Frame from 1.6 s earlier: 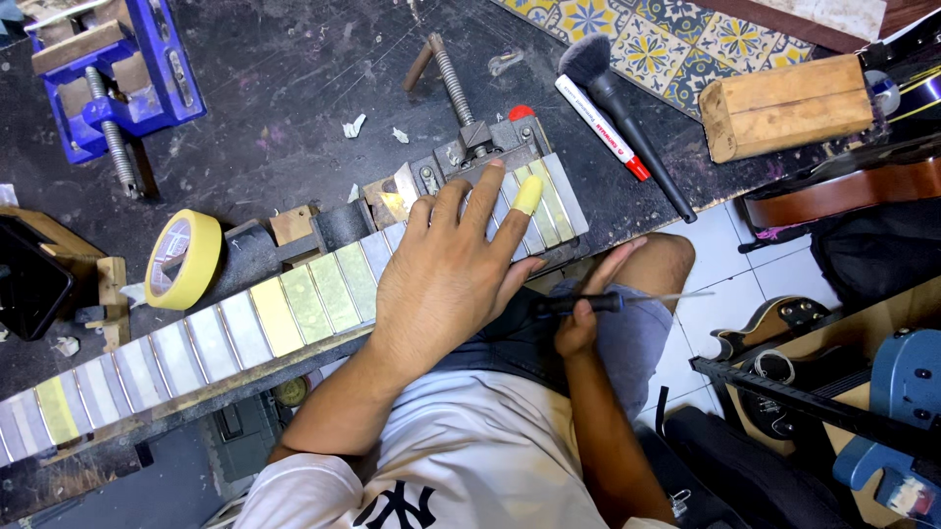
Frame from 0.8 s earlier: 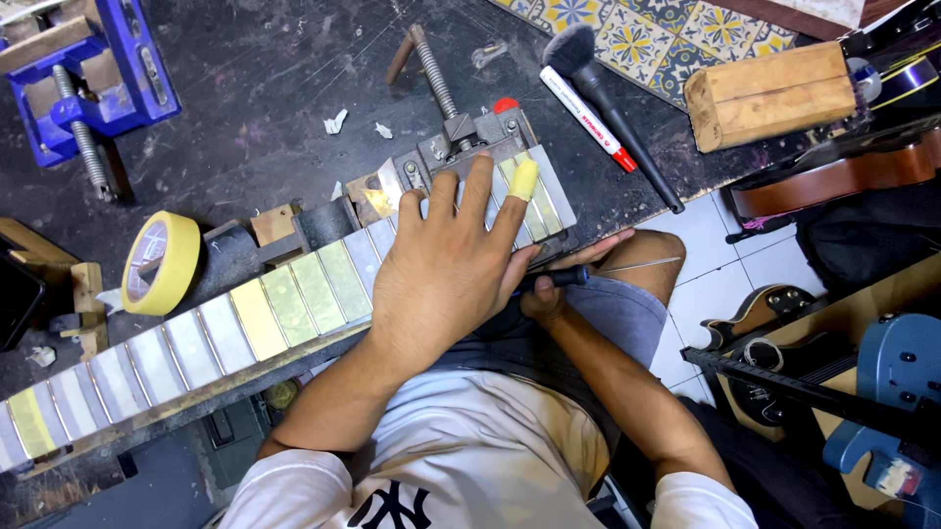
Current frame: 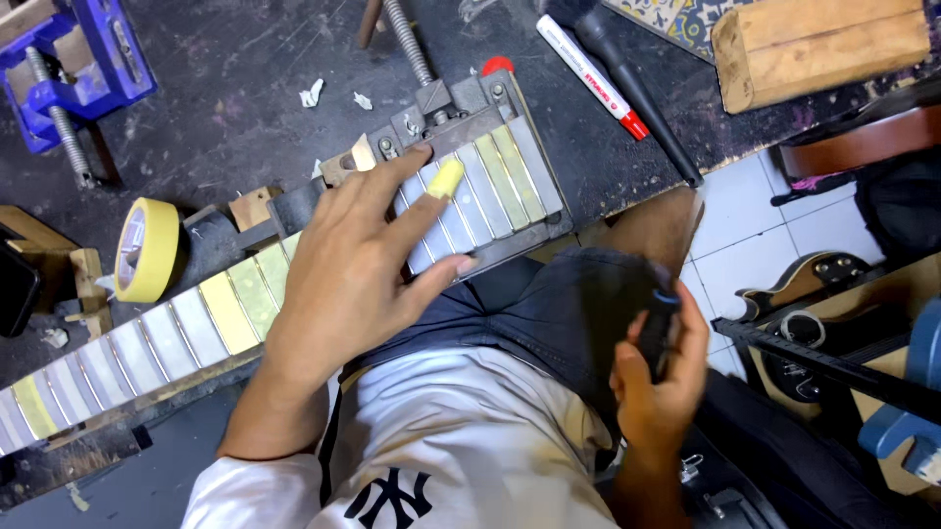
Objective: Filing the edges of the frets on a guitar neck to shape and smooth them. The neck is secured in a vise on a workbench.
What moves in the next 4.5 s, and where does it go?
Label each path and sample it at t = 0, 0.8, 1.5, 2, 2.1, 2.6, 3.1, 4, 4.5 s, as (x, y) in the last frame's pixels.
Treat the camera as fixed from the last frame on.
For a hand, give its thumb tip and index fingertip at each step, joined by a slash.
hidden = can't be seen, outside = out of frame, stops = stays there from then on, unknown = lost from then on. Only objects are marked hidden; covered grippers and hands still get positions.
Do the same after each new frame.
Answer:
fret file with black and blue handle: (669, 287) (548, 301) (542, 287) (549, 308) (541, 299) (543, 297) (536, 260) (522, 233) (526, 238)
left hand: (470, 259)/(439, 205) (473, 264)/(464, 259) (472, 250)/(453, 242) (473, 248)/(476, 224) (473, 247)/(465, 208) (479, 252)/(481, 207) (475, 247)/(472, 246) (478, 249)/(479, 171) (474, 250)/(460, 229)
right hand: (618, 336)/(676, 283) (567, 373)/(572, 303) (559, 353)/(554, 291) (568, 364)/(562, 309) (564, 351)/(559, 293) (567, 354)/(564, 300) (565, 328)/(559, 267) (540, 306)/(536, 245) (545, 314)/(546, 250)

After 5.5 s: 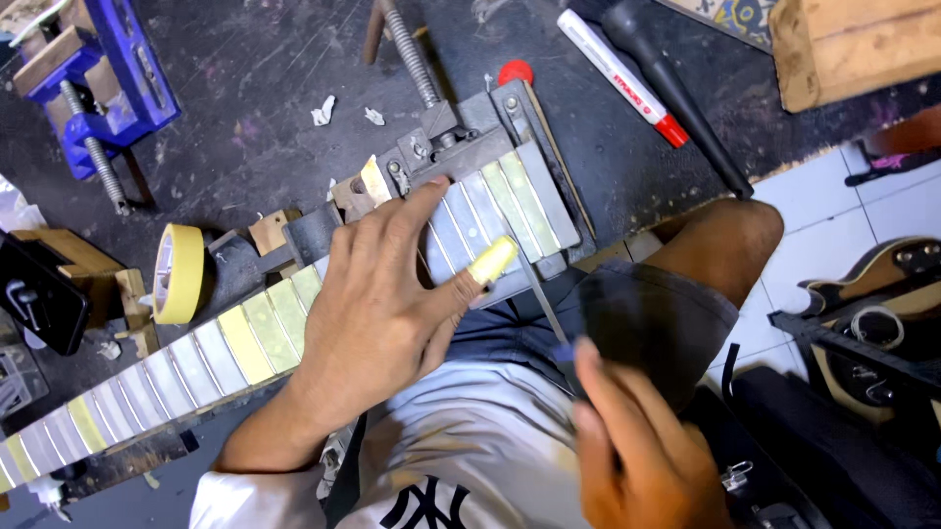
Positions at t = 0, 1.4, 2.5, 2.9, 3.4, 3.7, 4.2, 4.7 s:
fret file with black and blue handle: (562, 339) (554, 331) (523, 267) (544, 309) (552, 319) (577, 372) (578, 382) (557, 325)
left hand: (481, 287)/(469, 271) (474, 293)/(486, 268) (481, 292)/(474, 244) (479, 299)/(490, 270) (480, 296)/(498, 260) (476, 299)/(480, 291) (471, 290)/(478, 290) (481, 306)/(465, 318)
right hand: (604, 397)/(592, 348) (590, 389)/(576, 336) (543, 348)/(533, 274) (574, 380)/(568, 333) (585, 387)/(576, 328) (606, 432)/(597, 368) (611, 429)/(603, 372) (603, 396)/(586, 327)

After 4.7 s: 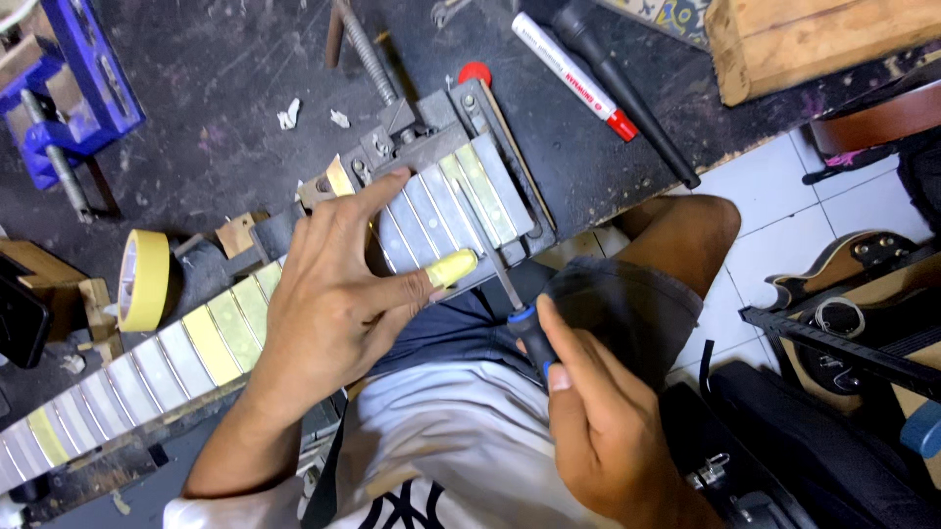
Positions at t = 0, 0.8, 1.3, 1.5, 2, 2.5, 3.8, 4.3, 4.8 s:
fret file with black and blue handle: (518, 304) (509, 302) (494, 270) (536, 352) (535, 306) (521, 317) (481, 238) (499, 248) (517, 339)
left hand: (445, 290)/(430, 303) (439, 277)/(452, 277) (425, 278)/(461, 266) (433, 278)/(445, 272) (427, 280)/(443, 281) (437, 275)/(453, 279) (432, 260)/(464, 266) (439, 274)/(436, 273) (442, 280)/(416, 305)
right hand: (563, 369)/(545, 305) (537, 366)/(522, 322) (533, 341)/(503, 289) (553, 409)/(541, 360) (566, 373)/(559, 310) (551, 380)/(544, 325) (512, 316)/(495, 258) (518, 323)/(509, 258) (534, 403)/(529, 359)

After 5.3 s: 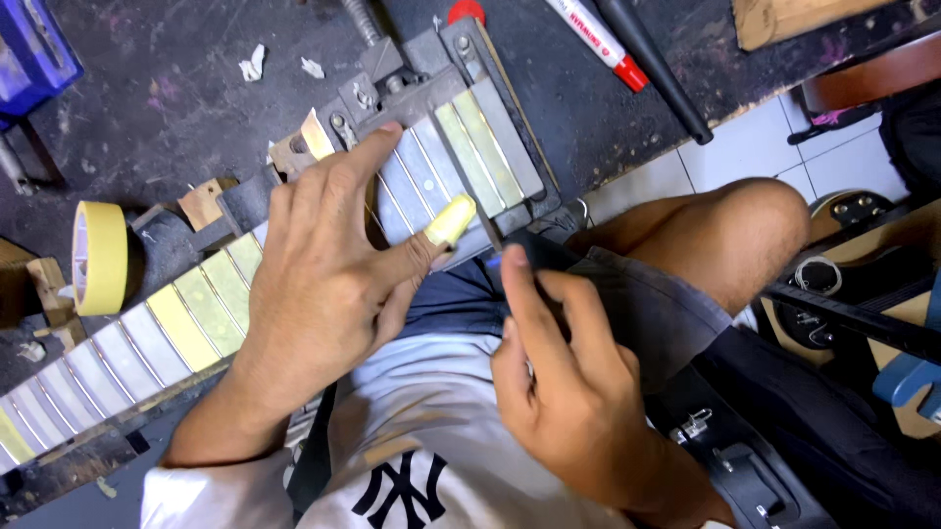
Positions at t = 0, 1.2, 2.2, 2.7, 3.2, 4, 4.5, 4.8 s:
fret file with black and blue handle: (500, 247) (522, 310) (530, 317) (508, 274) (522, 304) (530, 309) (521, 306) (548, 333)
right hand: (526, 330)/(516, 269) (546, 383)/(544, 332) (546, 382)/(544, 319) (530, 354)/(530, 295) (548, 373)/(543, 324) (558, 380)/(549, 332) (543, 371)/(534, 322) (565, 391)/(563, 341)

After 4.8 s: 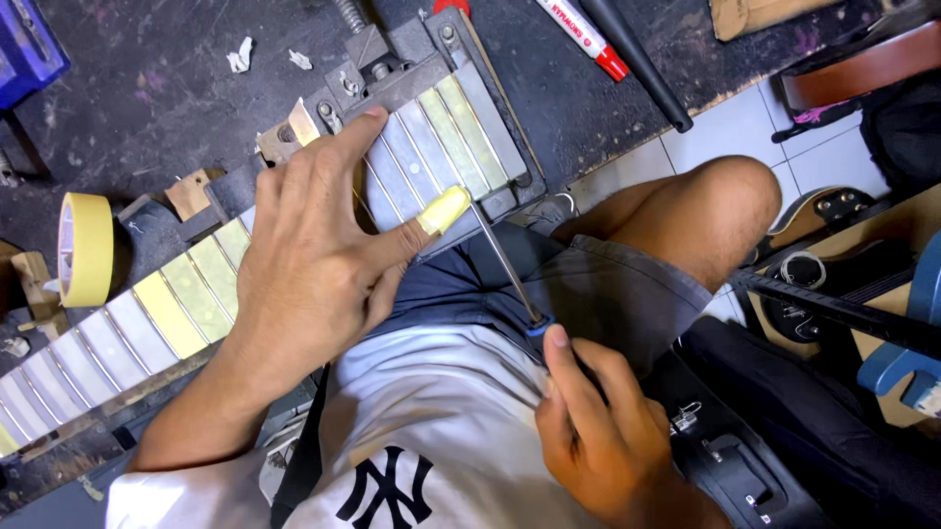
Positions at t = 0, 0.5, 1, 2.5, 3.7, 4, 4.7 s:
fret file with black and blue handle: (535, 317) (511, 281) (526, 307) (487, 223) (481, 227) (571, 254) (538, 280)
left hand: (415, 236)/(434, 229) (426, 235)/(454, 216) (408, 235)/(448, 222) (431, 229)/(446, 211) (431, 233)/(408, 178) (432, 232)/(428, 212) (434, 247)/(420, 231)
right hand: (552, 374)/(549, 324) (544, 345)/(530, 297) (536, 363)/(526, 321) (518, 315)/(497, 253) (509, 320)/(484, 249) (580, 339)/(588, 267) (585, 349)/(568, 280)

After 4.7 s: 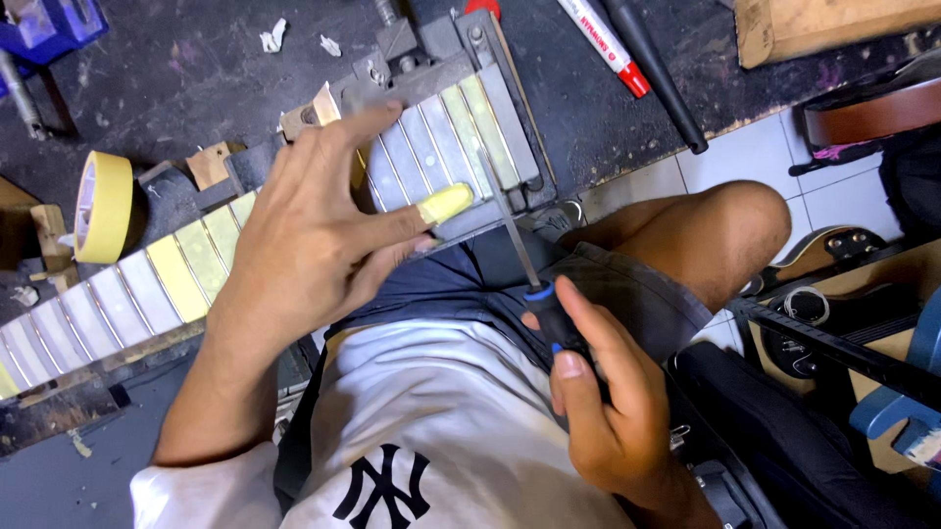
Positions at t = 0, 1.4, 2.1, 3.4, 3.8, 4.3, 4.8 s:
fret file with black and blue handle: (535, 284) (514, 274) (516, 293) (493, 234) (516, 294) (507, 284) (507, 282)
left hand: (436, 240)/(425, 223) (434, 229)/(415, 237) (425, 224)/(403, 249) (428, 215)/(422, 228) (425, 219)/(415, 229) (427, 222)/(410, 236) (420, 215)/(449, 212)
right hand: (573, 356)/(564, 286) (539, 348)/(537, 286) (537, 359)/(534, 310) (517, 312)/(515, 245) (536, 361)/(536, 305) (524, 344)/(520, 281) (525, 347)/(525, 290)

